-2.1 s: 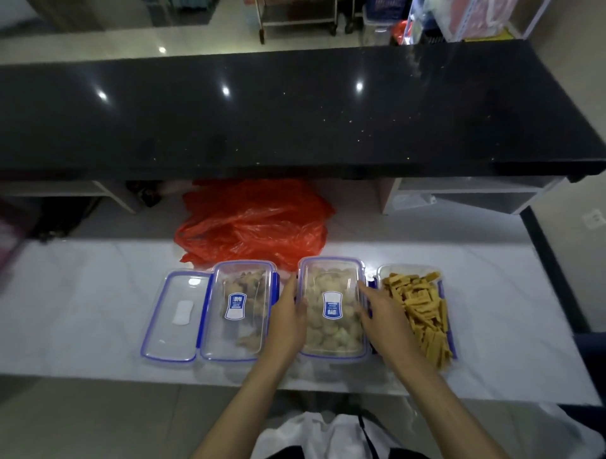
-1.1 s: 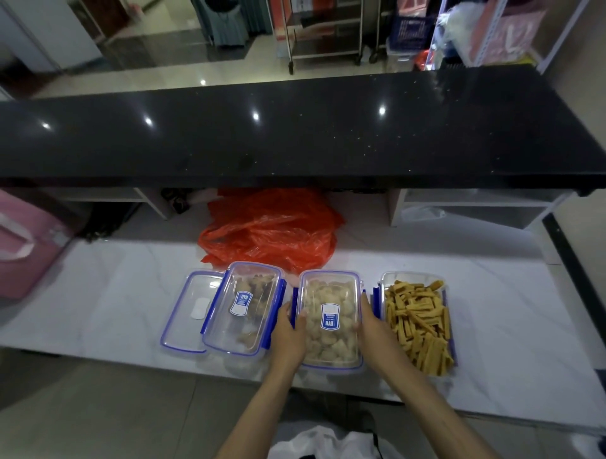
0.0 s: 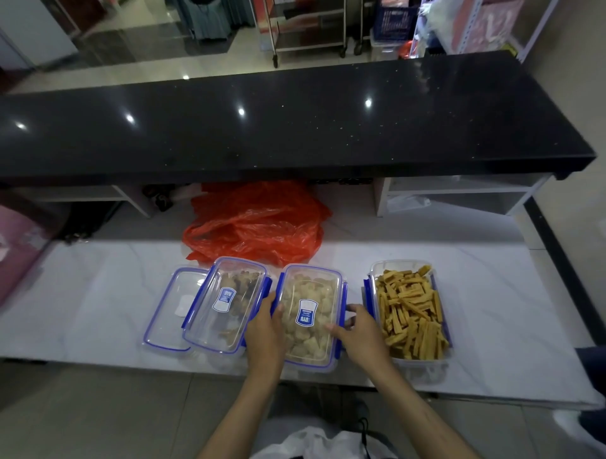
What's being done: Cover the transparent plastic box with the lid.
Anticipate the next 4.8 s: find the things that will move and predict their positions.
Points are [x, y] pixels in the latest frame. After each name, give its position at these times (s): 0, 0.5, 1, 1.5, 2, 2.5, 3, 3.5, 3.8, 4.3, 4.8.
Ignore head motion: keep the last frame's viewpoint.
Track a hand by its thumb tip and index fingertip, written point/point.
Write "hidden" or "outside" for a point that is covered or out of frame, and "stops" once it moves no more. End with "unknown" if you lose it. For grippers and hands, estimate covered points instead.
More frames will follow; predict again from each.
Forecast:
clear blue-rimmed lid: [177, 309] [177, 309] [177, 309] [184, 307] [174, 302] [203, 276] [359, 264] [408, 315] [409, 303] [409, 309] [415, 302]
lidded clear box of pale round food: [308, 316] [307, 311] [304, 308] [303, 299] stops
left hand: [278, 305]/[275, 293] [276, 302]/[279, 293] [231, 296]/[207, 272] [183, 296]/[179, 279] [145, 303]/[145, 297] [178, 285]/[180, 270] [333, 279]/[334, 256] [388, 314]/[374, 300] [389, 293]/[379, 287] [390, 301]/[376, 305] [374, 288]/[379, 297]
right hand: [326, 324]/[341, 312] [326, 315]/[342, 291] [318, 302]/[330, 280] [286, 309]/[284, 288] [266, 306]/[266, 288] [194, 273]/[202, 277] [366, 280]/[375, 256] [430, 309]/[437, 293] [435, 296]/[432, 290] [434, 302]/[437, 295] [453, 289]/[450, 289]

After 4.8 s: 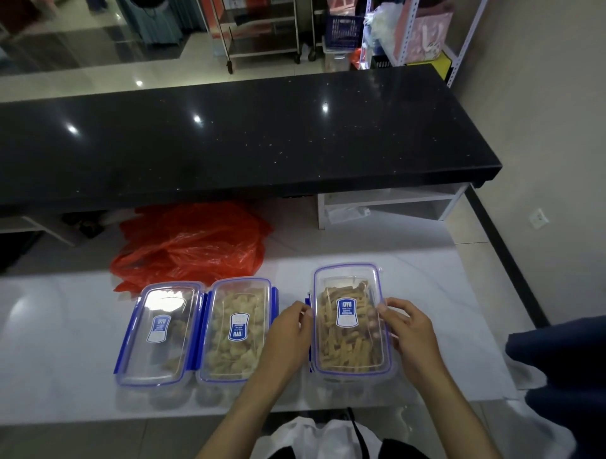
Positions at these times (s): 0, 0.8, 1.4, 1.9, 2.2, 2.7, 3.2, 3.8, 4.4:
clear blue-rimmed lid: [349, 319] [419, 291] [425, 277] [418, 277] [420, 288] [425, 305] [428, 311] [419, 318] [419, 322]
left hand: [308, 309]/[313, 319] [354, 329]/[342, 292] [374, 332]/[357, 289] [358, 309]/[347, 282] [320, 309]/[320, 298] [321, 295]/[324, 287] [347, 312]/[343, 290] [352, 335]/[352, 302] [360, 368]/[364, 334]
right hand: [382, 305]/[381, 303] [461, 298]/[457, 292] [465, 284]/[462, 280] [455, 281]/[454, 277] [459, 294]/[458, 288] [467, 311]/[466, 306] [470, 315]/[469, 308] [460, 321]/[459, 315] [461, 327]/[461, 320]

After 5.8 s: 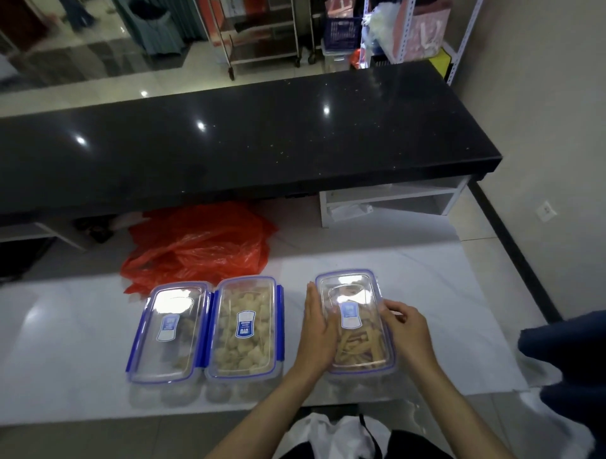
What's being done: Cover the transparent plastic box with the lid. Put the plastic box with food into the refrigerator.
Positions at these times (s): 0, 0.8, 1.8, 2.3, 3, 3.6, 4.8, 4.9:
clear plastic box of yellow tofu sticks: [354, 327] [352, 328] [353, 334] [355, 333] [395, 362] outside outside outside
clear blue-rimmed lid: [352, 319] [351, 321] [350, 325] [351, 326] [398, 357] outside outside outside
left hand: [335, 306]/[311, 283] [328, 306]/[329, 297] [325, 316]/[312, 301] [329, 322]/[326, 311] [374, 366]/[362, 324] outside/[549, 456] outside outside
right hand: [382, 305]/[379, 304] [379, 309]/[379, 301] [379, 318]/[382, 313] [378, 326]/[383, 310] [436, 380]/[447, 356] outside outside outside

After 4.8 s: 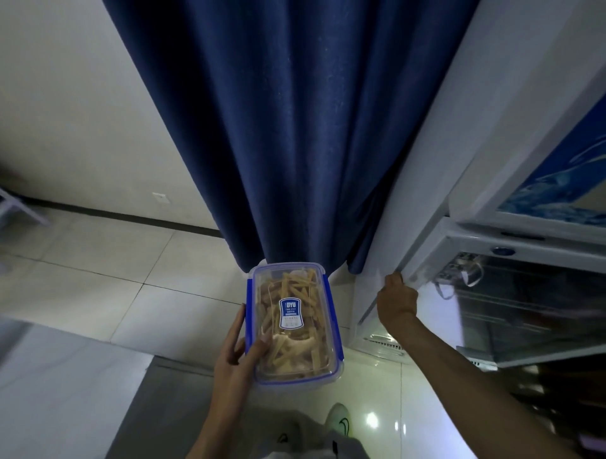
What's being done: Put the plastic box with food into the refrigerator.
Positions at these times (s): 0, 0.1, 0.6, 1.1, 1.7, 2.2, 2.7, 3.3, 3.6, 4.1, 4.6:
clear plastic box of yellow tofu sticks: [293, 325] [285, 331] [282, 365] [385, 400] [533, 446] [533, 353] [498, 279] [480, 262] [469, 238] [457, 217] [473, 231]
clear blue-rimmed lid: [292, 318] [286, 323] [292, 350] [391, 382] [514, 422] [517, 341] [491, 271] [474, 256] [465, 231] [457, 209] hidden
glass refrigerator door: [516, 303] [525, 310] [581, 376] outside stops
left hand: [271, 333]/[249, 306] [263, 344]/[244, 309] [263, 365]/[259, 327] [354, 386]/[354, 341] [488, 409]/[480, 389] [515, 380]/[479, 329] [480, 295]/[467, 277] [460, 293]/[455, 274] [463, 264]/[446, 252] [442, 249]/[444, 219] [460, 289]/[466, 267]
right hand: [385, 309]/[388, 287] [381, 318]/[387, 299] [371, 395]/[383, 393] [447, 356]/[414, 354] [580, 421]/[549, 404] [558, 365]/[554, 358] [520, 294]/[511, 306] [493, 300]/[499, 284] [476, 272]/[484, 254] [463, 241]/[481, 224] [484, 288]/[489, 259]

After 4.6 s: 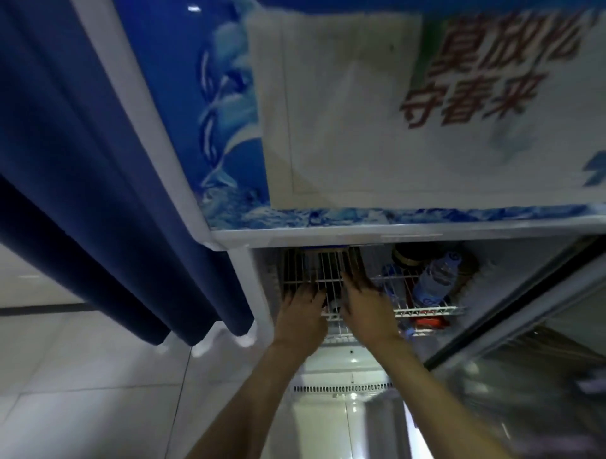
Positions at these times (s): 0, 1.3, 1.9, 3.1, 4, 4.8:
lidded clear box of pale round food: hidden hidden hidden hidden outside [312, 312]
left hand: [319, 317]/[323, 289] outside unknown
right hand: [345, 309]/[344, 274] outside unknown

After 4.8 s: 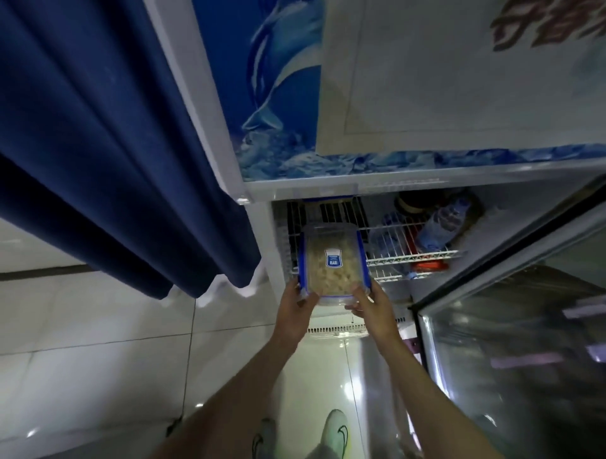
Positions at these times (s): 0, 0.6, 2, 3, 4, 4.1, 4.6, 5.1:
lidded clear box of pale round food: [333, 262] [326, 230] [319, 237] stops
lidded clear box of brown food pieces: hidden hidden hidden hidden outside outside outside [270, 398]
left hand: [320, 288]/[313, 274] [319, 296]/[314, 255] outside unknown
right hand: [353, 285]/[356, 276] [347, 288]/[349, 253] outside unknown

